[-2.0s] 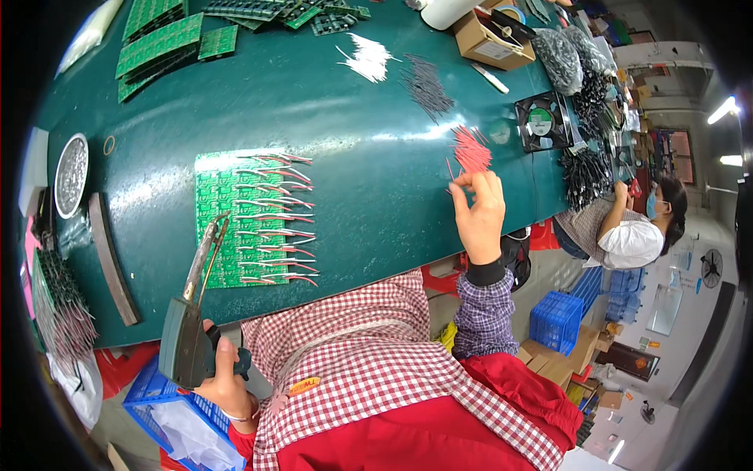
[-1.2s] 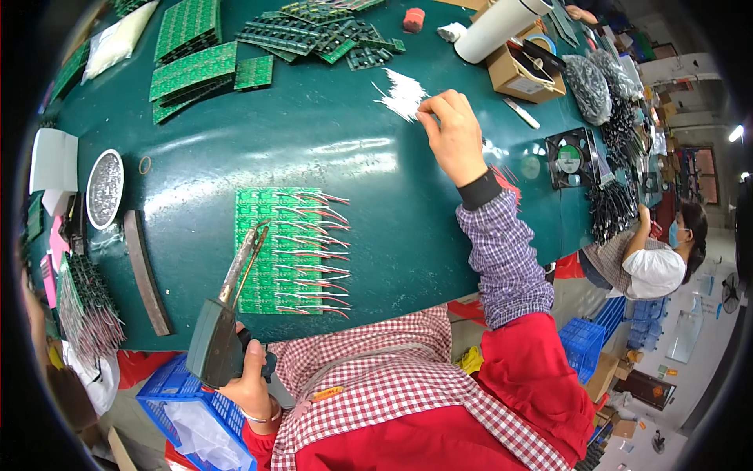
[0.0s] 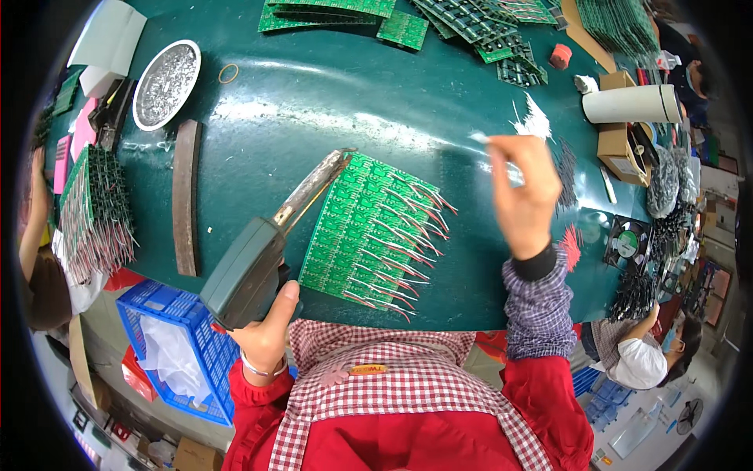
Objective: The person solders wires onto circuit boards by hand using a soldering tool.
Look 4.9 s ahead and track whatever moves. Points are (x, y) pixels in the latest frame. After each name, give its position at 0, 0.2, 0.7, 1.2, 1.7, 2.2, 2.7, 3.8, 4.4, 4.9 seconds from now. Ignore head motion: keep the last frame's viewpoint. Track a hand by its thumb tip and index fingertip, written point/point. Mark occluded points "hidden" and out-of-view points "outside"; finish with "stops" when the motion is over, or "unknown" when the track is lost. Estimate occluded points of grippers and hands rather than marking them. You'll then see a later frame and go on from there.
dark green soldering gun: (264, 238) (270, 238) (287, 238) (289, 238) (291, 237) (294, 237) (296, 239) (279, 237) (282, 251) (290, 251)
bunch of short white wires: (482, 139) (386, 165) (379, 173) (379, 173) (380, 173) (381, 172) (381, 172) (383, 172) (373, 187) (371, 187)
right hand: (498, 152)/(500, 145) (410, 176)/(405, 167) (398, 190)/(394, 173) stops

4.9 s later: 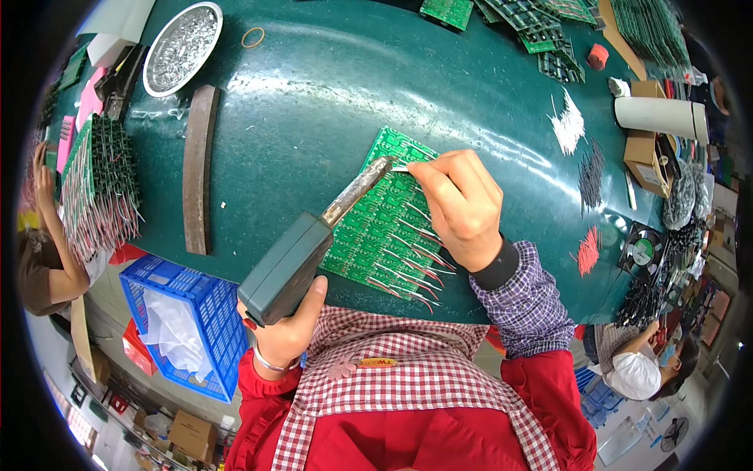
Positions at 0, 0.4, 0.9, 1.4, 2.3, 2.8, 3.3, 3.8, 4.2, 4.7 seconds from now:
dark green soldering gun: (308, 232) (299, 234) (302, 233) (295, 246) (303, 246) (294, 248) (290, 255) (295, 262) (297, 260) (291, 262)
bunch of short white wires: (401, 168) (401, 168) (402, 168) (395, 180) (392, 178) (391, 179) (391, 191) stops
left hand: (320, 283)/(304, 267) (312, 285)/(296, 265) (316, 281)/(302, 267) (310, 291)/(293, 273) (314, 293)/(299, 276) (309, 295)/(291, 275) (307, 301)/(289, 282) (309, 306)/(292, 289) stops

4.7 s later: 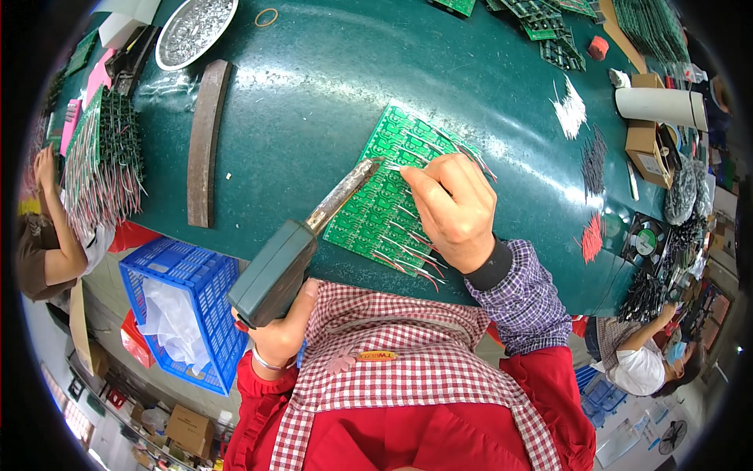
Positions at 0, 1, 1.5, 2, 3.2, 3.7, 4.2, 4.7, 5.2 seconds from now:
dark green soldering gun: (294, 238) (293, 237) (289, 245) (292, 251) (295, 251) (288, 253) (284, 253) (285, 255) (298, 248)
left hand: (309, 284)/(294, 266) (311, 285)/(293, 262) (308, 291)/(289, 266) (307, 298)/(291, 276) (308, 294)/(296, 280) (305, 297)/(289, 277) (304, 303)/(286, 272) (305, 298)/(288, 276) (312, 291)/(300, 274)
right hand: (418, 187)/(414, 172) (418, 185)/(414, 174) (421, 195)/(415, 181) (411, 200)/(407, 188) unknown

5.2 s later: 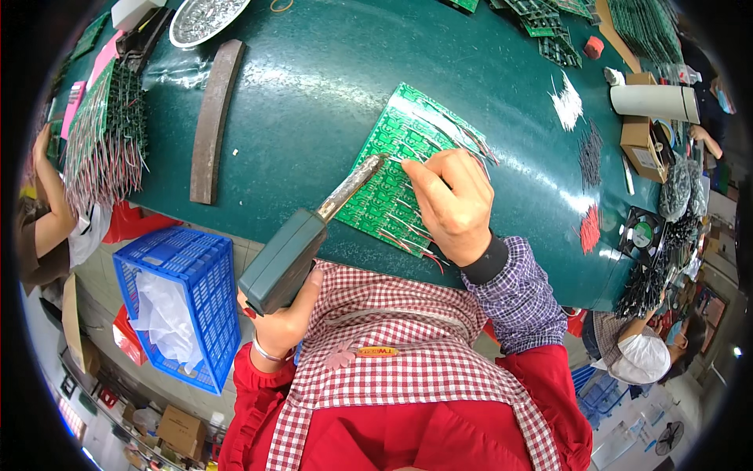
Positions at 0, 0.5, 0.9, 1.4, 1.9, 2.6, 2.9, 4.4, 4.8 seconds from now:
dark green soldering gun: (302, 228) (298, 228) (294, 229) (289, 231) (288, 238) (298, 239) (290, 243) (294, 254) (294, 255)
bunch of short white wires: (398, 160) (397, 160) (397, 160) (398, 160) (395, 174) (393, 173) (393, 174) (381, 187) (382, 186)
left hand: (316, 272)/(304, 255) (313, 272)/(302, 257) (313, 280)/(295, 250) (308, 281)/(291, 252) (303, 286)/(285, 259) (310, 284)/(300, 269) (305, 289)/(290, 266) (304, 294)/(295, 282) (305, 298)/(295, 281)
right hand: (422, 178)/(413, 166) (421, 178)/(411, 166) (417, 177)/(413, 167) (420, 178)/(414, 167) (416, 190)/(413, 178) (413, 190)/(409, 178) (412, 191)/(408, 179) (400, 201)/(396, 191) (400, 201)/(396, 191)

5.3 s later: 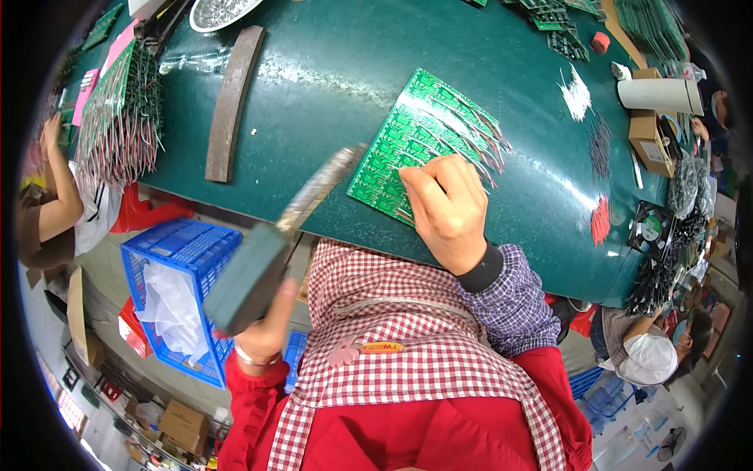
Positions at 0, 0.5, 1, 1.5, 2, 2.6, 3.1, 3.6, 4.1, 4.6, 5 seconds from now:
dark green soldering gun: (267, 241) hidden (284, 233) (295, 231) (289, 235) (292, 225) (286, 210) (292, 212) (282, 220) (283, 225) (288, 243)
bunch of short white wires: hidden hidden hidden hidden hidden hidden hidden (575, 105) (516, 108) (560, 111) (398, 185)
left hand: (287, 284)/(264, 259) (80, 352)/(43, 306) (294, 284)/(282, 257) (306, 278)/(296, 262) (300, 285)/(286, 261) (307, 273)/(291, 244) (301, 257)/(285, 227) (309, 264)/(293, 234) (300, 272)/(282, 244) (301, 274)/(283, 246) (304, 292)/(287, 263)
right hand: (415, 185)/(411, 174) (413, 185)/(409, 173) (413, 188)/(410, 175) (413, 188)/(410, 175) (413, 187)/(410, 174) (417, 190)/(414, 177) (557, 117)/(564, 113) (580, 108)/(582, 108) (527, 124)/(528, 119) (566, 123)/(567, 116) (415, 197)/(413, 188)

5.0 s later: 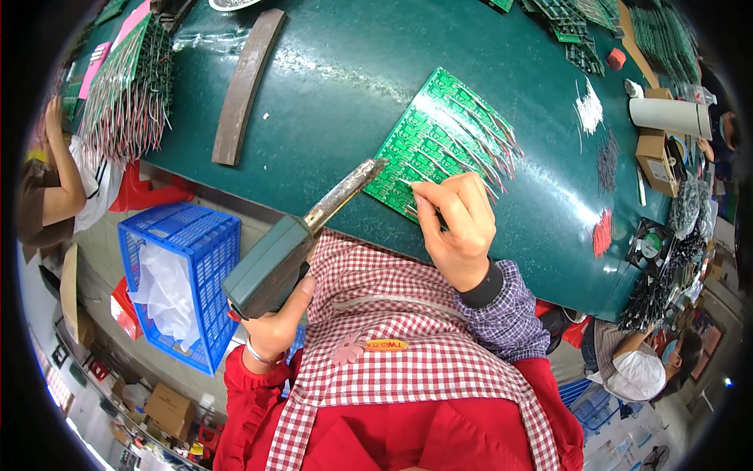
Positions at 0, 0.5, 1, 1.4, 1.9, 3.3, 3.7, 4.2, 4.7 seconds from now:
dark green soldering gun: (291, 233) (301, 240) (305, 242) (301, 246) (299, 244) (298, 254) (301, 254) (293, 258) (301, 255)
bunch of short white wires: (407, 181) (401, 180) (401, 180) (401, 180) hidden (391, 191) (391, 191) (390, 190) hidden
left hand: (303, 284)/(288, 254) (310, 285)/(300, 270) (312, 287)/(304, 271) (312, 291)/(302, 271) (311, 287)/(302, 271) (308, 295)/(300, 281) stops

